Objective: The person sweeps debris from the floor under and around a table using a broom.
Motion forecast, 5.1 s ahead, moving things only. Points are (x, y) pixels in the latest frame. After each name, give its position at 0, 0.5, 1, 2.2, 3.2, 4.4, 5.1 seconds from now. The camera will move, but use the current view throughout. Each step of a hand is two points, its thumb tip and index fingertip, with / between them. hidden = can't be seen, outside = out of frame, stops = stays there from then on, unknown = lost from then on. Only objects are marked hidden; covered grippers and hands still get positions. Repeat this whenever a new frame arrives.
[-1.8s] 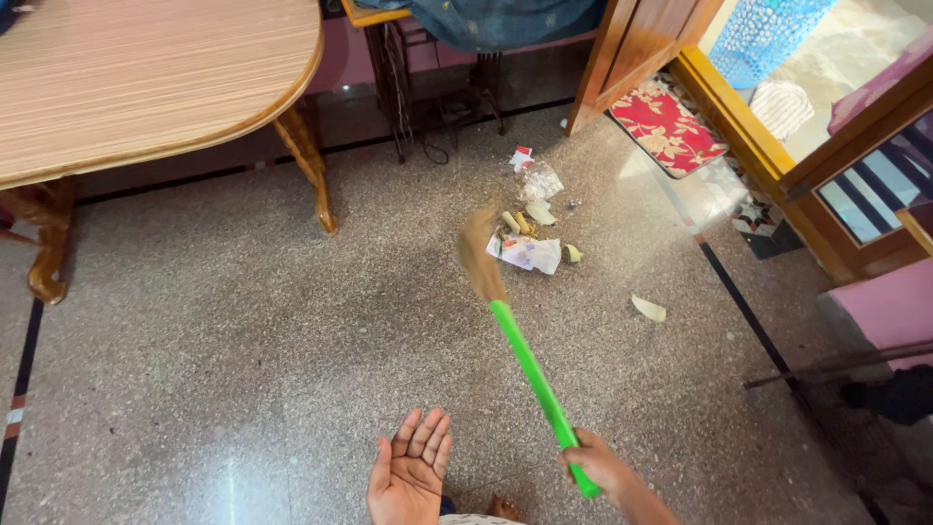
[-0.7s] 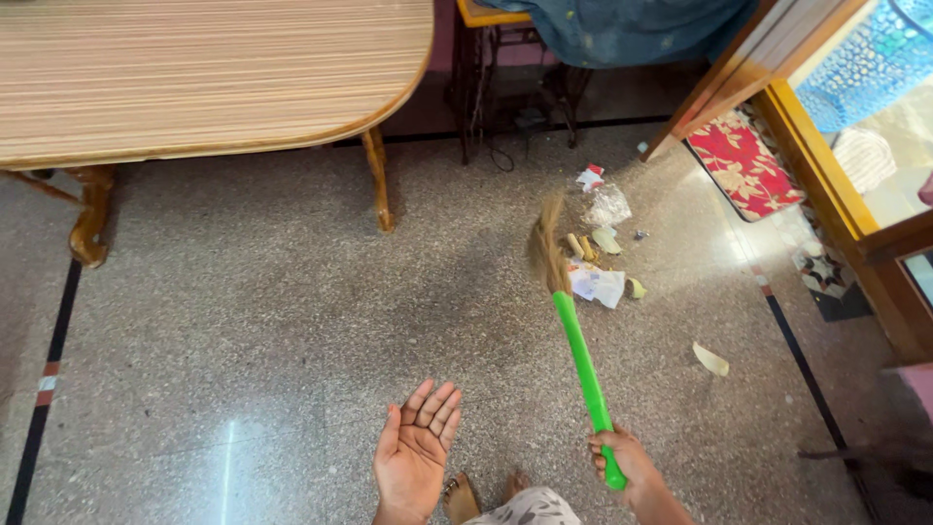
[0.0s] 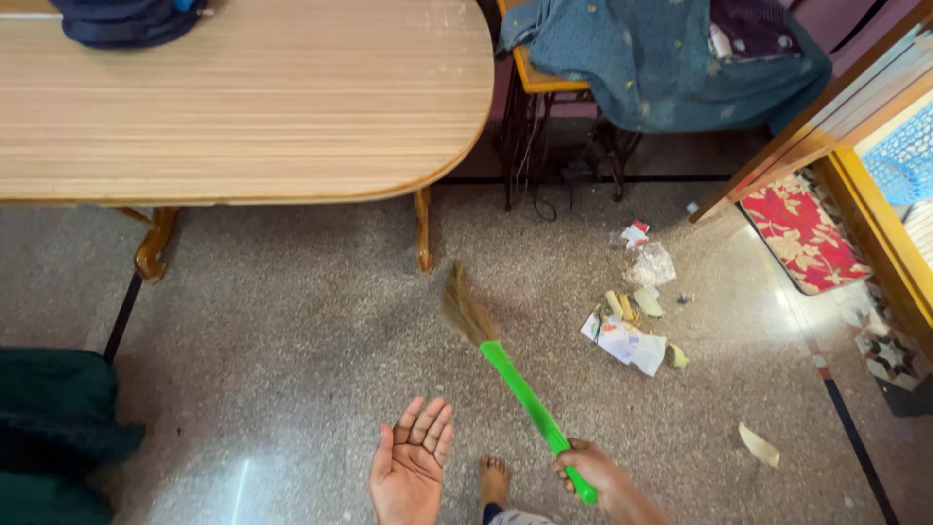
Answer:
grass broom with green handle: (506, 369) (533, 336) (515, 300) (514, 238) (493, 194) (507, 224) (534, 281)
left hand: (383, 428)/(419, 401) (398, 390)/(431, 368) (406, 331)/(439, 318) (422, 247)/(454, 241) (455, 215)/(478, 200) (446, 280)/(473, 266) (476, 307)/(506, 294)
right hand: (558, 462)/(556, 453) (559, 401)/(559, 404) (547, 388)/(549, 373) (515, 297)/(517, 298) (506, 251)/(509, 246) (509, 280)/(512, 282) (572, 350)/(572, 347)

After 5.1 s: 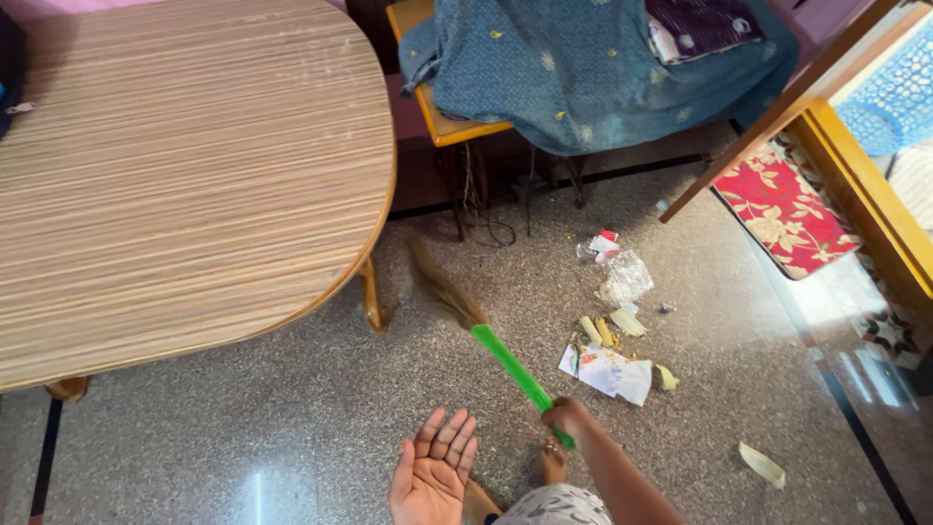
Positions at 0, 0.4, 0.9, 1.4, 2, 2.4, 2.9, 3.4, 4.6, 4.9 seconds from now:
grass broom with green handle: (488, 340) (563, 326) (553, 363) (552, 295) (599, 320) (593, 310) (597, 275) (645, 317) (700, 384) (699, 381)
crumpled red and white wrapper: (604, 244) (604, 244) (604, 244) (604, 244) (627, 242) (647, 234) (647, 234) (665, 238) hidden hidden
clear crinkled plastic wrapper: (625, 277) (625, 277) (625, 277) (625, 277) (625, 277) (625, 277) (625, 277) (641, 279) (701, 300) (705, 305)
pale green vegetable peel: (627, 321) (627, 321) (627, 321) (627, 321) (627, 321) (627, 321) (627, 321) (627, 321) (654, 327) (662, 320)
left hand: (403, 441)/(440, 413) (456, 421)/(491, 398) (490, 412)/(523, 387) (487, 442)/(516, 416) (512, 427)/(546, 402) (514, 423)/(545, 401) (518, 432)/(551, 408) (546, 431)/(578, 407) (529, 521)/(568, 495) (522, 523)/(562, 498)
right hand: (541, 421)/(541, 414) (581, 413)/(583, 413) (621, 466)/(618, 440) (578, 366)/(581, 363) (604, 414)/(607, 396) (633, 393)/(628, 386) (616, 360)/(613, 353) (643, 393)/(638, 394) (689, 504)/(686, 489) (680, 514)/(681, 494)

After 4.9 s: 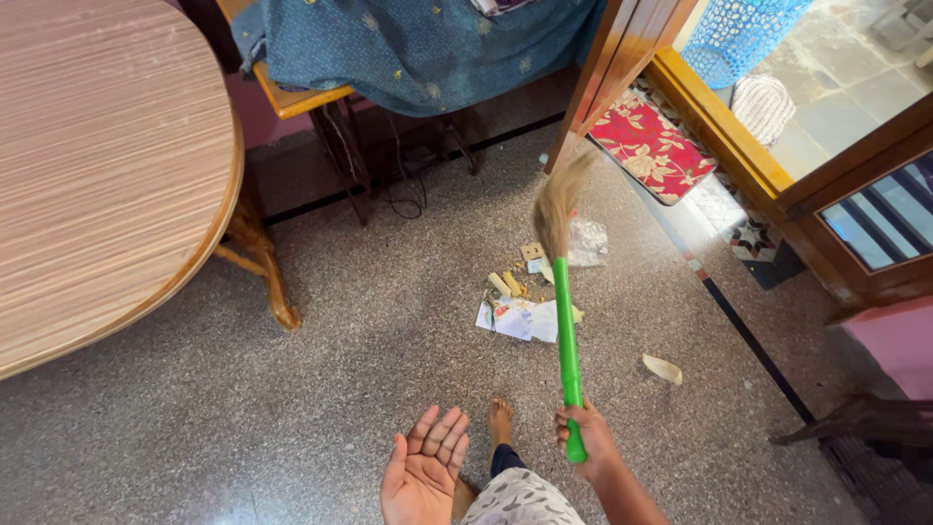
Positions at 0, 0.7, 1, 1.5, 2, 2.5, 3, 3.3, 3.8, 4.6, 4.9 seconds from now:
grass broom with green handle: (563, 296) (427, 356) (413, 330) (493, 298) (420, 365) (498, 330) (513, 305) (499, 320) (458, 248) (410, 226) (405, 231)
left hand: (397, 436)/(435, 409) (372, 436)/(408, 407) (354, 449)/(390, 418) (369, 435)/(404, 408) (373, 435)/(409, 406) (360, 443)/(397, 414) (365, 410)/(400, 382) (361, 385)/(393, 354) (376, 353)/(402, 325) (377, 405)/(397, 369) unknown
right hand: (556, 413)/(560, 398) (502, 456)/(499, 421) (485, 398)/(481, 377) (505, 377)/(510, 364) (498, 450)/(493, 417) (541, 410)/(543, 402) (576, 409)/(584, 393) (569, 372)/(566, 352) (525, 303)/(519, 284) (445, 275)/(448, 258) (436, 280)/(441, 263)

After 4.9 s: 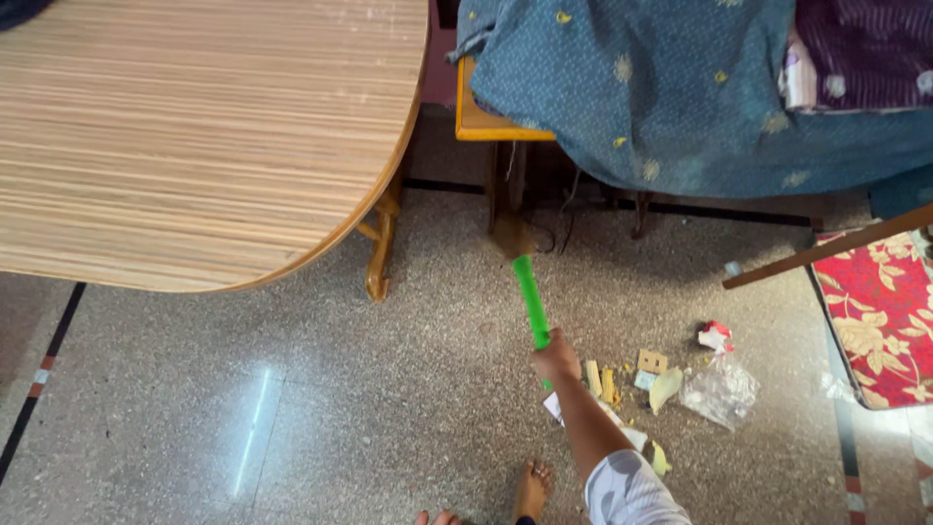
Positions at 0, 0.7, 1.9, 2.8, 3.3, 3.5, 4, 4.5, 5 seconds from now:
grass broom with green handle: (526, 281) (571, 336) (551, 418) (656, 342) (661, 284) (666, 305) (642, 344) (654, 276) (630, 329)
right hand: (533, 353)/(548, 335) (549, 419)/(562, 411) outside/(597, 499) (762, 444)/(738, 410) (717, 362)/(717, 345) (690, 410)/(701, 387) (714, 461)/(706, 425) (707, 366)/(703, 339) (642, 426)/(638, 421)

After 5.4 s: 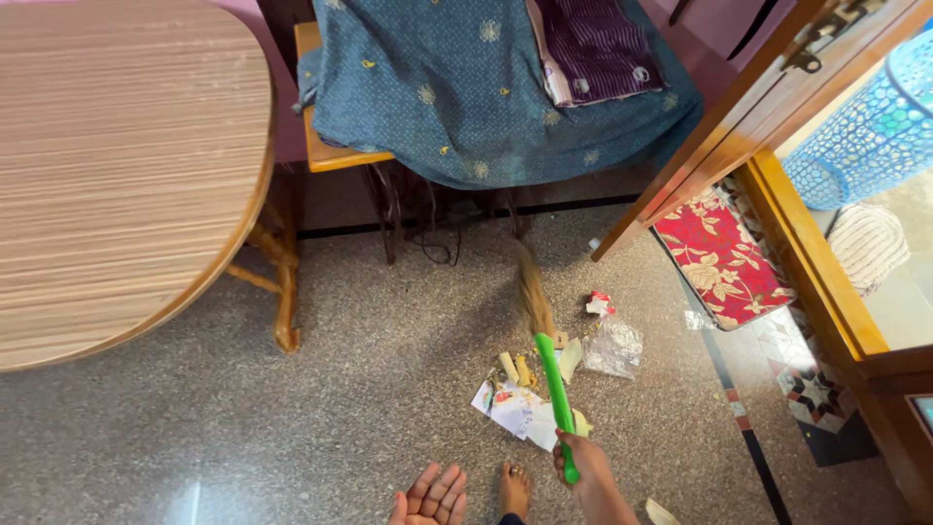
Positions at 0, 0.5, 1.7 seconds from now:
grass broom with green handle: (548, 356) (505, 318) (449, 219)
left hand: (397, 485)/(436, 462) (364, 500)/(402, 472) (412, 502)/(436, 464)
right hand: (557, 434)/(557, 443) (548, 445)/(562, 414) (494, 256)/(493, 260)

